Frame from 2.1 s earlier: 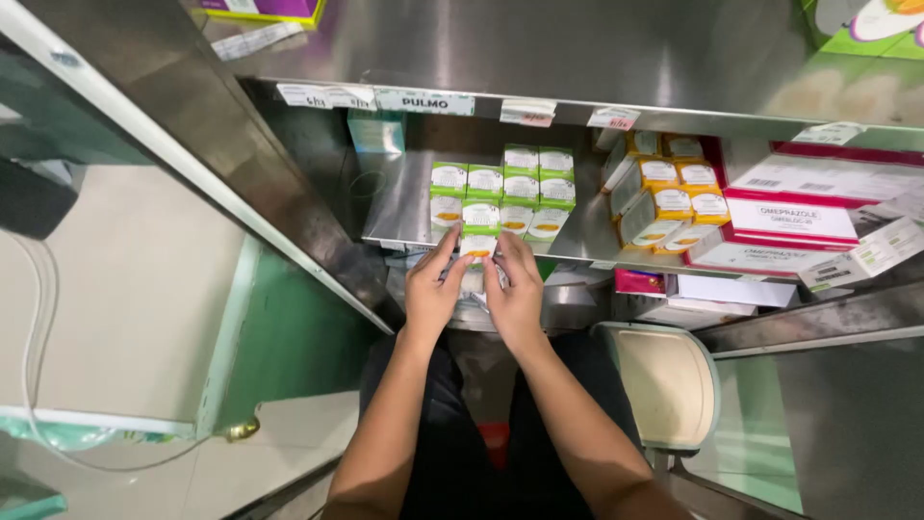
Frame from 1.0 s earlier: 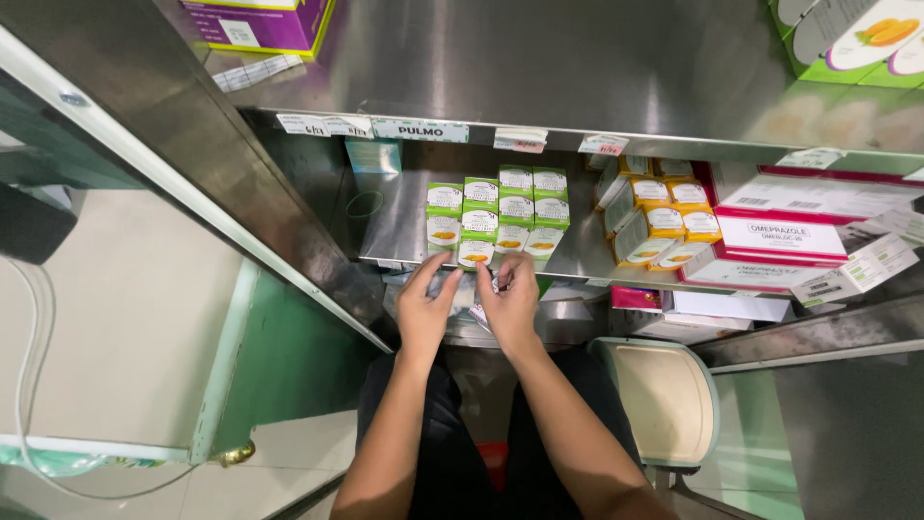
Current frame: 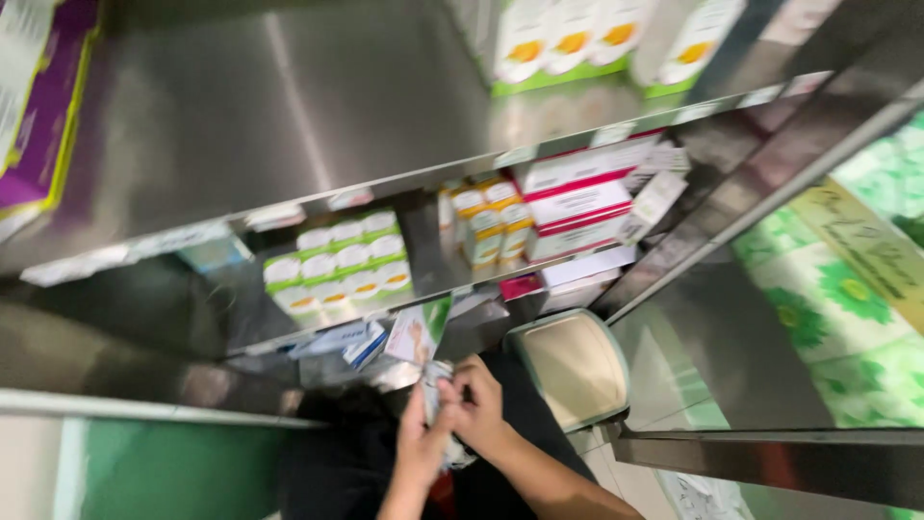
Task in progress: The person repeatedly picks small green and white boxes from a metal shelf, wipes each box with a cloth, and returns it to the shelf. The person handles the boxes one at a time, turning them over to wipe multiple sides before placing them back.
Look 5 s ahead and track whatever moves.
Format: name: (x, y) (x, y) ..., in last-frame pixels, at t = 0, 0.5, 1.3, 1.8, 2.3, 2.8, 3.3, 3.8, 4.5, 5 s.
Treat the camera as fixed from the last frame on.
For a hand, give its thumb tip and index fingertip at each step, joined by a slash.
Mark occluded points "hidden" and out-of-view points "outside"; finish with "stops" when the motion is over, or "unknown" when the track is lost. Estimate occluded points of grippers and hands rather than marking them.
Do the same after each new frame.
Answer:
small green and white box: (690, 48) (690, 48) (706, 49) (753, 60) (601, 519) outside outside outside outside outside
crumpled gray cloth: (440, 397) (569, 205) (665, 62) (686, 81) (510, 496) outside outside outside outside outside
left hand: (453, 410)/(444, 377) (586, 222)/(571, 171) (659, 111)/(647, 55) (692, 108)/(681, 39) (528, 504)/(501, 466) outside outside outside outside outside
right hand: (440, 385)/(455, 392) (723, 165)/(728, 175) (675, 82)/outside (762, 49)/(804, 19) outside/(589, 461) outside outside outside outside outside

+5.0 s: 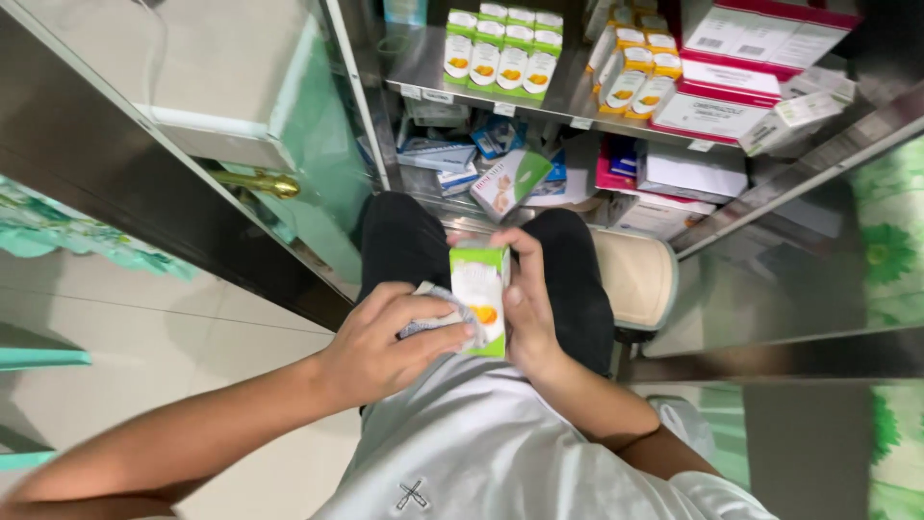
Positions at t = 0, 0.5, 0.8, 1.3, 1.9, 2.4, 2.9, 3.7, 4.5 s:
small green and white box: (479, 300) (526, 278) (555, 277) (557, 268) (541, 276) (545, 282) (542, 298) (562, 276) (538, 306)
crumpled gray cloth: (445, 313) (527, 296) (556, 298) (563, 302) (542, 276) (536, 257) (529, 253) (556, 310) (520, 264)
left hand: (452, 338)/(472, 327) (543, 321)/(554, 306) (576, 328)/(597, 311) (576, 326)/(596, 314) (547, 299)/(566, 294) (554, 286)/(563, 273) (545, 288)/(565, 272) (578, 338)/(591, 328) (547, 290)/(557, 278)
right hand: (518, 293)/(498, 239) (581, 271)/(555, 218) (619, 274)/(584, 217) (616, 267)/(584, 210) (606, 267)/(570, 212) (609, 278)/(576, 218) (603, 288)/(565, 237) (628, 276)/(593, 216) (598, 305)/(537, 235)

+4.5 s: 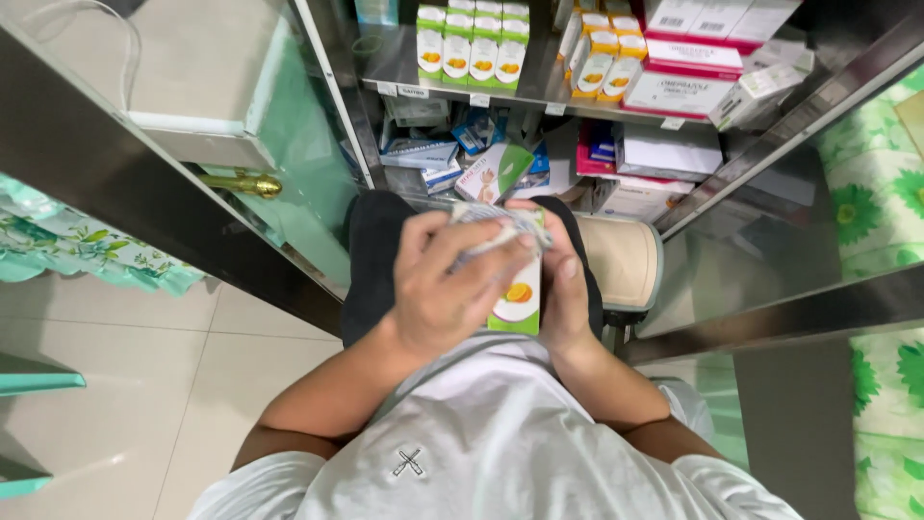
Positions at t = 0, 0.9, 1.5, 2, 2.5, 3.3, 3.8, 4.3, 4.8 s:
small green and white box: (517, 274) (539, 251) (553, 242) (550, 247) (542, 245) (541, 253) stops
crumpled gray cloth: (495, 231) (536, 263) (544, 286) (546, 289) (538, 287) (534, 304) (539, 295) (528, 300) (531, 294)
left hand: (523, 256)/(530, 242) (554, 287)/(557, 276) (555, 308)/(571, 304) (563, 310)/(573, 304) (552, 307)/(563, 302) (547, 332)/(564, 323) (553, 322)/(566, 315) (543, 324)/(559, 315) (549, 315)/(559, 311)
right hand: (573, 267)/(513, 207) (573, 210)/(516, 199) (593, 212)/(536, 178) (600, 209)/(537, 204) (590, 202)/(519, 198) (572, 224)/(502, 207) (576, 215)/(502, 197) (572, 221)/(503, 199) (585, 233)/(512, 188)

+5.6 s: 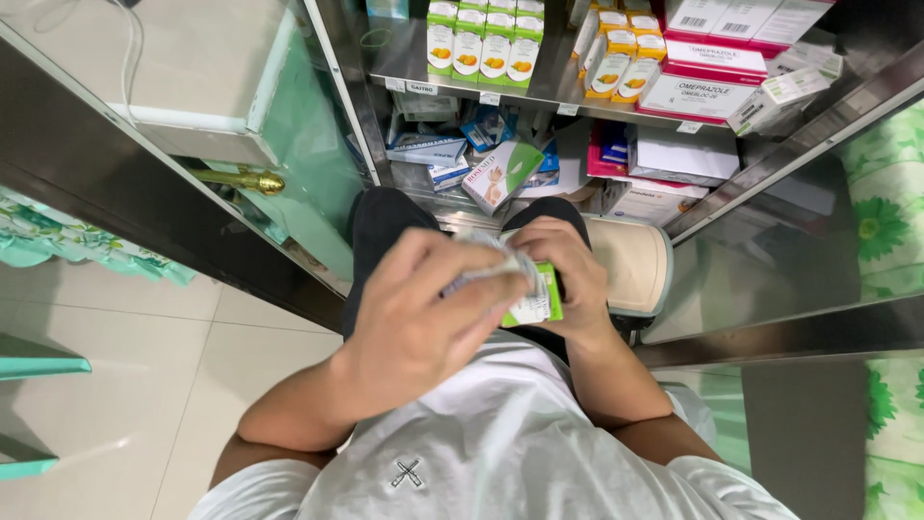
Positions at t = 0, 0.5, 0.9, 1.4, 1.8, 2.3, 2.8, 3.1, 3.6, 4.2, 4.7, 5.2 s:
small green and white box: (531, 295) (527, 303) (525, 195) (466, 72) (436, 36) (435, 34) (440, 40) (457, 35) stops
crumpled gray cloth: (491, 264) (485, 278) (479, 278) (451, 144) (437, 113) (434, 110) (438, 113) (445, 128) (438, 128) (599, 37) outside outside
left hand: (508, 301)/(523, 278) (497, 320)/(514, 295) (500, 270)/(495, 229) (462, 141)/(447, 104) (437, 100)/(430, 62) (437, 97)/(429, 67) (439, 101)/(432, 70) (446, 103)/(438, 80) (441, 119)/(434, 103) (603, 37)/(611, 17) outside outside
right hand: (496, 294)/(520, 259) (493, 311)/(514, 268) (491, 238)/(548, 186) (453, 117)/(480, 90) (449, 91)/(457, 56) (446, 96)/(459, 67) (445, 100)/(454, 103) (447, 93)/(453, 105) (474, 124)/(484, 120) (704, 11)/outside outside outside

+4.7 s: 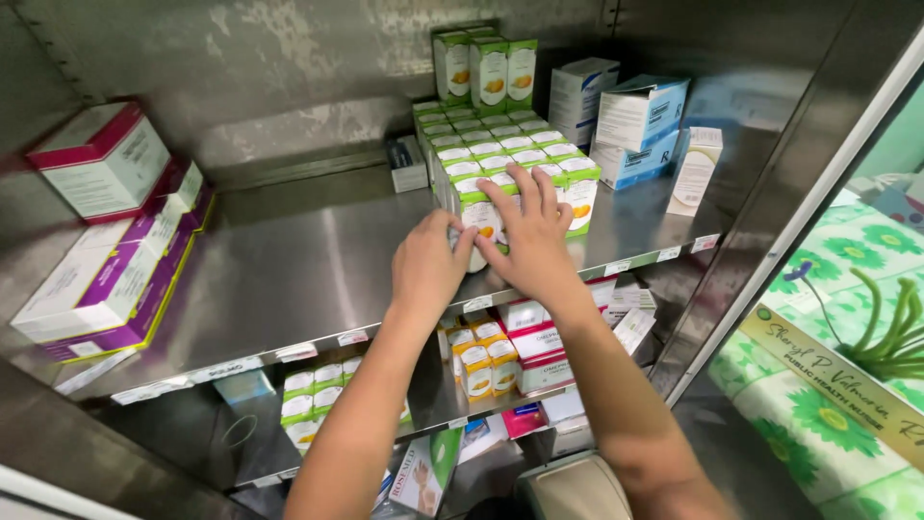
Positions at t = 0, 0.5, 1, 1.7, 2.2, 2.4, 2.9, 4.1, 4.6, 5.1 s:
small green and white box: (479, 217) (482, 223) (500, 234) outside outside outside outside outside outside outside
crumpled gray cloth: (468, 251) (465, 260) (455, 252) outside outside outside outside outside outside outside
left hand: (474, 235)/(458, 235) (474, 252)/(450, 214) (458, 265)/(465, 213) outside outside outside outside outside outside outside
right hand: (479, 236)/(479, 180) (482, 251)/(495, 211) (469, 256)/(502, 218) outside outside outside outside outside outside outside

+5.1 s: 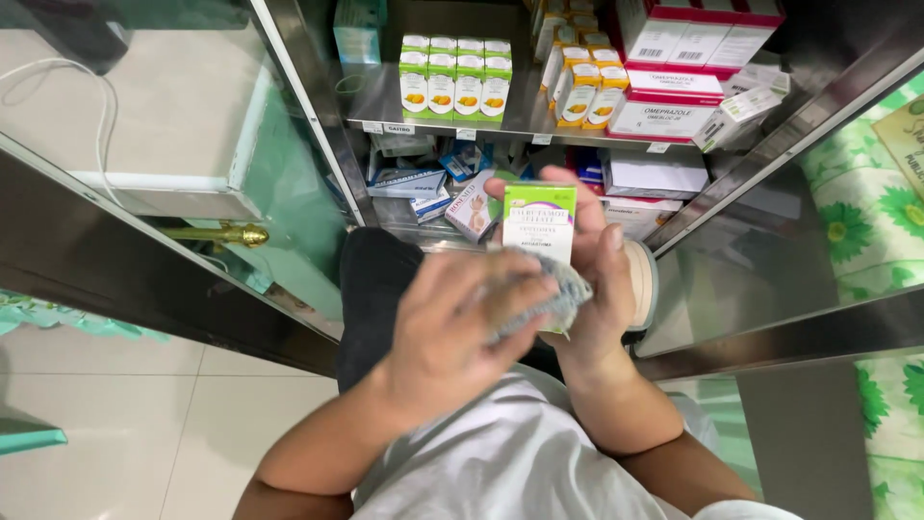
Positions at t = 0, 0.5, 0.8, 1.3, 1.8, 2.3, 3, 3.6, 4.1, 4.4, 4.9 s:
small green and white box: (537, 254) (543, 275) (524, 283) (518, 285) (527, 281) (529, 281) (517, 289) (523, 291) (522, 291) (535, 279) (535, 279)
crumpled gray cloth: (546, 295) (543, 308) (536, 285) (530, 283) (544, 307) (544, 305) (516, 280) (519, 258) (511, 259) (542, 312) (542, 313)
left hand: (540, 318)/(552, 278) (534, 334)/(549, 298) (539, 312)/(549, 276) (536, 299)/(547, 277) (545, 324)/(556, 299) (544, 323)/(556, 300) (518, 298)/(537, 269) (525, 273)/(541, 253) (519, 277)/(533, 254) (541, 328)/(563, 308) (542, 328)/(563, 306)
right hand: (614, 230)/(550, 172) (598, 259)/(550, 200) (569, 266)/(519, 213) (554, 270)/(505, 214) (574, 260)/(519, 210) (582, 260)/(525, 212) (578, 269)/(519, 215) (580, 265)/(532, 216) (579, 273)/(527, 213) (594, 270)/(537, 211) (592, 270)/(536, 211)

